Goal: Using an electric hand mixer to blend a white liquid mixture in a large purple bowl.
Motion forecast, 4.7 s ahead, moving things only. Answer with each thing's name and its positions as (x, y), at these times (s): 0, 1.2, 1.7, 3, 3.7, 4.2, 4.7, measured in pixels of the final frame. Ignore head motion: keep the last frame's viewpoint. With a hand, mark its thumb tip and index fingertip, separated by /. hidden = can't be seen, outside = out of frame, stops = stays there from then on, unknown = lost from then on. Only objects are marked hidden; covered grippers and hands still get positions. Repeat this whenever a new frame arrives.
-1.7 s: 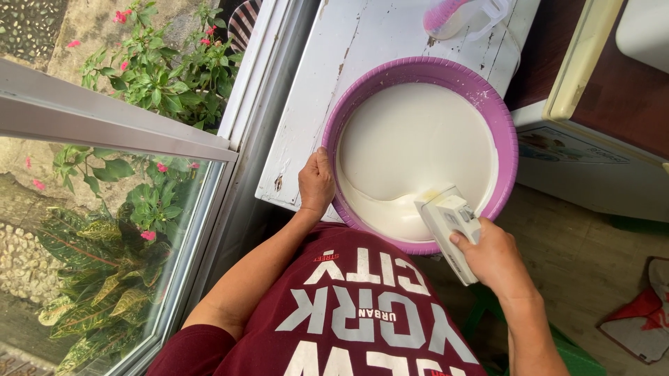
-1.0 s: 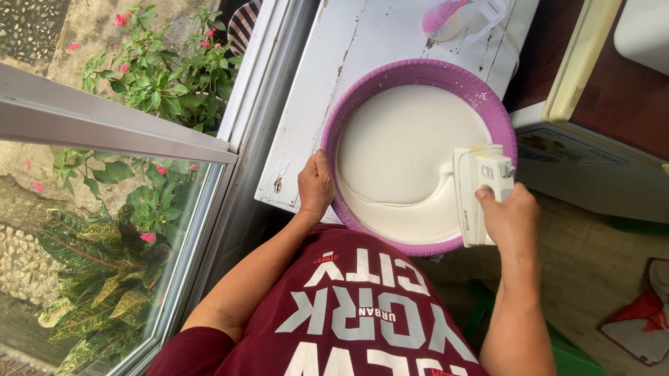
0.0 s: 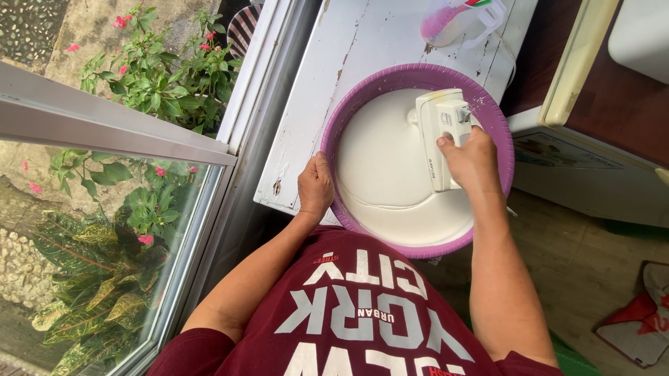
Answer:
white electric hand mixer: (445, 137) (395, 152) (386, 173) (425, 230) (464, 218) (477, 199) (481, 190)
right hand: (443, 139)/(456, 139) (395, 158)/(407, 156) (388, 180)/(399, 177) (428, 240)/(442, 236) (459, 221)/(476, 223) (471, 200)/(487, 205) (475, 191)/(492, 194)

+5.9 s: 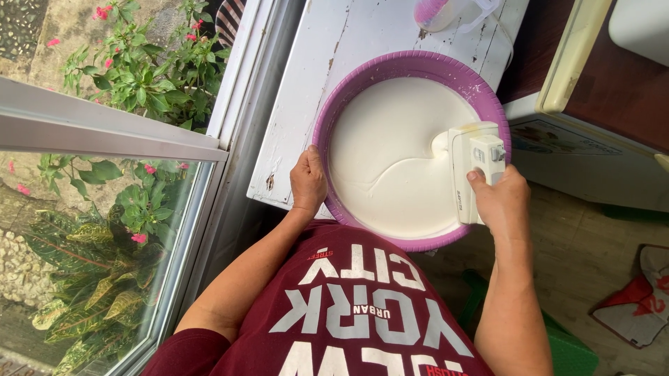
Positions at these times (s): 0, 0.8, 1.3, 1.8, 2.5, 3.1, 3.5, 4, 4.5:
white electric hand mixer: (478, 169) (447, 139) (416, 138) (398, 163) (416, 214) (459, 212) (479, 180) (478, 154) (445, 128)
right hand: (473, 173)/(488, 175) (442, 144)/(453, 145) (417, 147)/(426, 144) (397, 169)/(408, 165) (414, 224)/(427, 218) (456, 215)/(474, 215) (474, 182)/(491, 187) (474, 155)/(490, 157) (445, 129)/(456, 130)

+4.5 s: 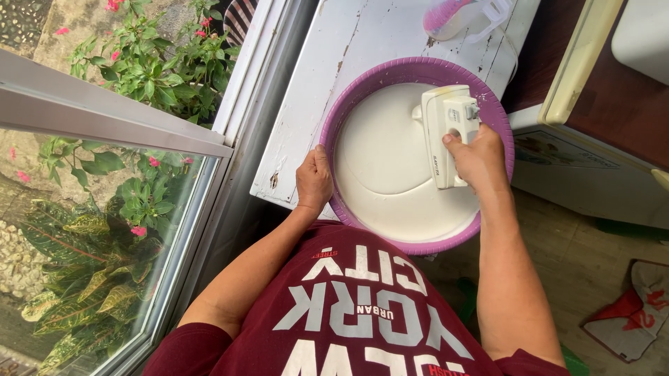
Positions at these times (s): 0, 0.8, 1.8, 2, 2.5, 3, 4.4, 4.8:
white electric hand mixer: (451, 134) (395, 149) (440, 225) (458, 223) (481, 171) (450, 129) (422, 222) (455, 229)
right hand: (450, 134)/(461, 136) (396, 159)/(406, 153) (440, 234)/(454, 227) (455, 228)/(470, 222) (483, 170)/(502, 172) (448, 131)/(458, 132) (421, 230)/(433, 224) (452, 234)/(466, 224)

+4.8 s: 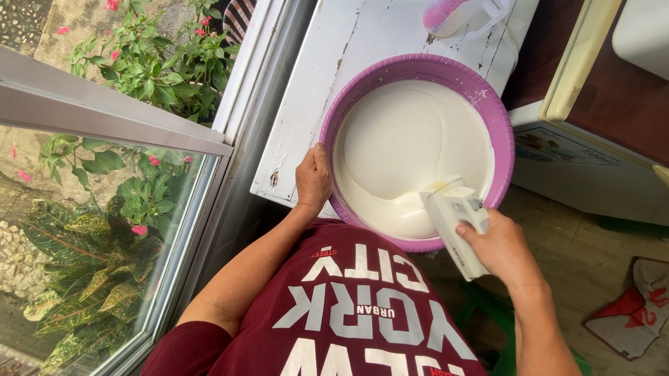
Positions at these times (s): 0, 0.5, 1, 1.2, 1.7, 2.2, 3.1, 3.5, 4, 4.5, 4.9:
white electric hand mixer: (457, 225) (486, 184) (464, 138) (446, 134) (414, 168) (433, 183) (472, 203) (492, 203) (503, 192) (504, 165) (498, 145)
right hand: (453, 230)/(467, 220) (487, 183)/(498, 188) (462, 139)/(477, 140) (446, 138)/(459, 137) (412, 174)/(424, 170) (432, 188)/(443, 182) (476, 206)/(481, 201) (493, 208)/(499, 202) (502, 194)/(508, 187) (505, 164)/(512, 163) (496, 145)/(505, 139)

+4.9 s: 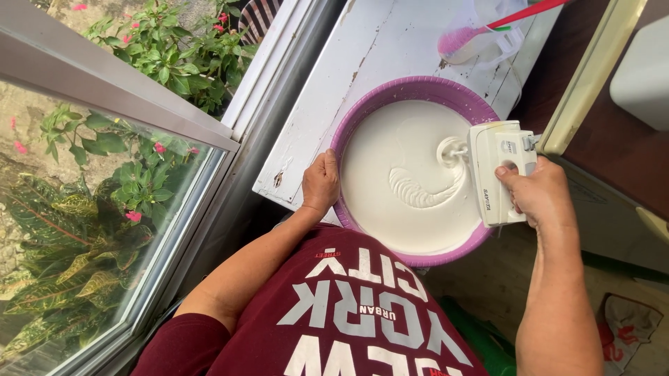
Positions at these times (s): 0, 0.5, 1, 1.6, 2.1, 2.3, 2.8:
white electric hand mixer: (502, 171) (490, 152) (470, 136) (448, 129) (422, 134) (414, 139) (398, 157)
right hand: (500, 171)/(508, 166) (488, 152)/(495, 146) (469, 136)/(478, 129) (445, 127)/(461, 121) (423, 137)/(437, 128) (414, 142)/(427, 132) (401, 169)/(413, 163)

